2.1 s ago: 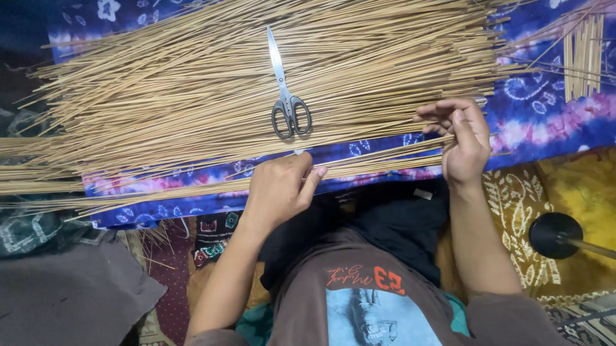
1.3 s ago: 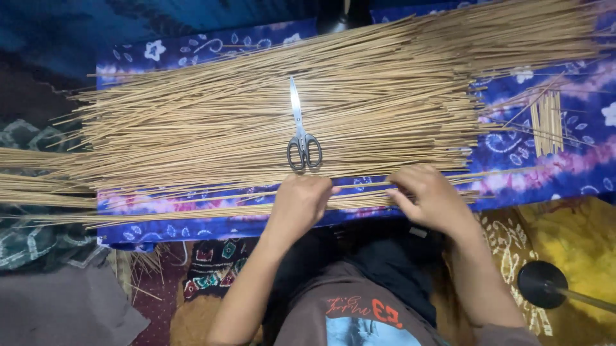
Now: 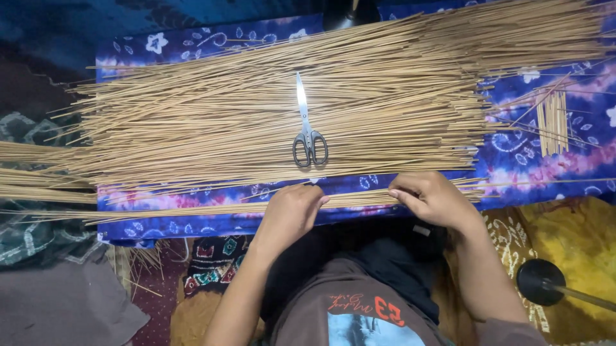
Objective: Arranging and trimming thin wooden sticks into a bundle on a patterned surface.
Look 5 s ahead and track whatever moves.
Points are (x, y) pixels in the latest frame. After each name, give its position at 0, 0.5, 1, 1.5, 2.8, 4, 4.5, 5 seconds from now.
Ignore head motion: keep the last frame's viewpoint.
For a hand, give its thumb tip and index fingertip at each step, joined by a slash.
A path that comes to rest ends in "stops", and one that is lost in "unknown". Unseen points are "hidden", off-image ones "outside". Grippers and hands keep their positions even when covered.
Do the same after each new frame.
black-handled scissors: (307, 129) (307, 129) (307, 129) (307, 129) (308, 119) (333, 236) (325, 223) (328, 219)
small bundle of thin wooden sticks: (289, 205) (288, 204) (287, 206) (287, 208) (275, 206) stops
thin wooden stick: hidden hidden (357, 189) (360, 188) (299, 187) (359, 182) (366, 184) hidden
left hand: (323, 198)/(318, 204) (316, 198)/(314, 201) (317, 196)/(310, 203) (320, 197)/(313, 202) (303, 207)/(297, 212) (302, 197)/(297, 202) stops
right hand: (394, 195)/(398, 199) (390, 191)/(392, 193) (405, 187)/(403, 187) (405, 187)/(405, 188) (329, 134)/(329, 136) (340, 264)/(342, 275) (324, 239)/(324, 258) (325, 238)/(333, 255)

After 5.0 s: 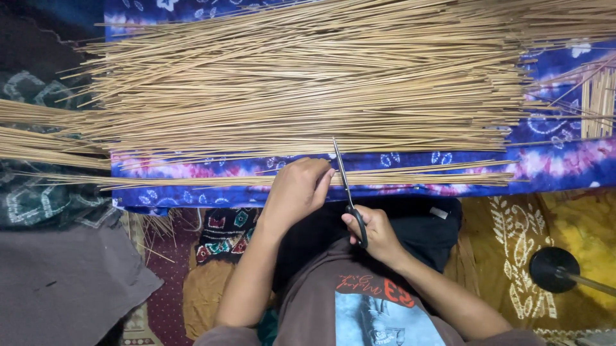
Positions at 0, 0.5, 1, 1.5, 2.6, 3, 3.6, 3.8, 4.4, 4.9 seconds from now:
black-handled scissors: (348, 197) (341, 168) (324, 167) (323, 161) stops
thin wooden stick: hidden hidden hidden (439, 139) (534, 134) (498, 91) hidden hidden hidden hidden
left hand: (329, 172)/(325, 180) (280, 157)/(290, 151) (316, 158)/(334, 155) (314, 145)/(315, 138) (332, 154)/(331, 138) (331, 152)/(328, 138) (297, 140)/(297, 136) (257, 127)/(257, 125) (313, 164)/(313, 158) (329, 178)/(325, 179)
right hand: (345, 215)/(351, 233) (361, 189)/(375, 181) (346, 174)/(343, 162) (400, 139)/(396, 135) (576, 150)/(570, 140) (565, 123)/(550, 111) (366, 138)/(358, 130) (392, 127)/(387, 123) (373, 152)/(375, 144) (374, 157)/(373, 150)

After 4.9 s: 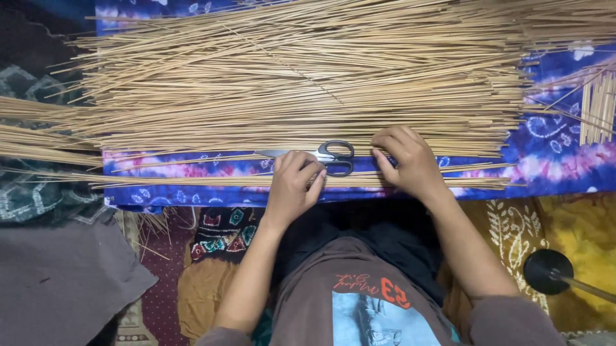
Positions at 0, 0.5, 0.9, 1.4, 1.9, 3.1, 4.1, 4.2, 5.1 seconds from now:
long thin wooden stick: hidden hidden hidden hidden hidden (367, 142) (388, 141) (386, 138) (367, 146)
left hand: (327, 172)/(323, 173) (326, 183)/(327, 179) (324, 179)/(327, 179) (323, 177)/(326, 178) (313, 138)/(319, 131) (344, 139)/(327, 141) (329, 148)/(323, 151) (303, 145)/(299, 147) (354, 148)/(352, 154)
right hand: (373, 151)/(372, 144) (369, 182)/(370, 174) (366, 178)/(369, 172) (362, 180)/(367, 175) (375, 139)/(375, 127) (386, 141)/(391, 134) (443, 137)/(444, 137) (478, 130)/(482, 128) (388, 153)/(383, 151)

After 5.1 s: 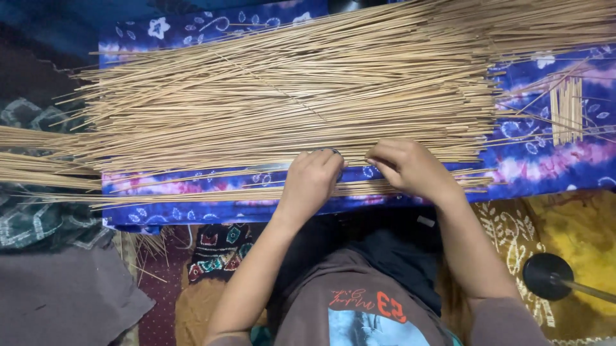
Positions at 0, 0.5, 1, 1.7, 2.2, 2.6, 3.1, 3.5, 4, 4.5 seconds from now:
black-handled scissors: (286, 165) (286, 165) (286, 165) (286, 165) (286, 165) (286, 165) (317, 165) (384, 193) (336, 188) (324, 173)
long thin wooden stick: (354, 159) (353, 157) (351, 151) (351, 152) (354, 152) (348, 150) (346, 149) (344, 149) stops
left hand: (342, 161)/(341, 166) (325, 162)/(325, 167) (299, 160)/(298, 163) (312, 167)/(309, 165) (317, 166)/(309, 170) (321, 156)/(313, 162) (313, 153)/(306, 159) (306, 152)/(306, 150) (312, 148)/(307, 155) (313, 153)/(306, 159)
right hand: (375, 164)/(371, 163) (379, 158)/(380, 159) (394, 149)/(392, 150) (396, 150)/(391, 150) (396, 150)/(394, 151) (380, 159)/(381, 155) (333, 170)/(333, 158) (416, 214)/(410, 205) (342, 208)/(341, 224) (328, 191)/(332, 213)

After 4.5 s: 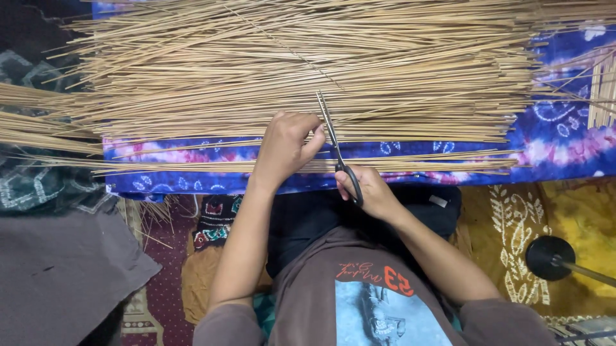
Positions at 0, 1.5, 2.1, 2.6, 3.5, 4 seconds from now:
black-handled scissors: (337, 151) (291, 138) stops
long thin wooden stick: (356, 122) (373, 122) (376, 120) hidden hidden hidden
left hand: (324, 129)/(317, 135) (354, 138)/(350, 123) (345, 127)/(348, 126) (312, 125)/(318, 119) (272, 133)/(274, 126) (334, 142)/(333, 139)
right hand: (337, 170)/(340, 193) (397, 119)/(395, 111) (402, 123)/(400, 115) (409, 114)/(411, 113) (456, 125)/(455, 120) (569, 115)/(543, 97)

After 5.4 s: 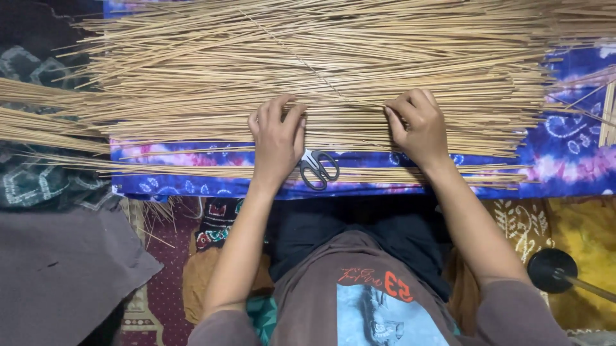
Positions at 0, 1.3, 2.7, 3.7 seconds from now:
black-handled scissors: (307, 157) (301, 146) (384, 41) (384, 41)
left hand: (303, 119)/(307, 107) (291, 146)/(296, 147) (317, 169)/(317, 167) (306, 132)/(305, 128)
right hand: (386, 109)/(385, 107) (327, 156)/(328, 147) (364, 164)/(365, 158) (394, 121)/(394, 115)

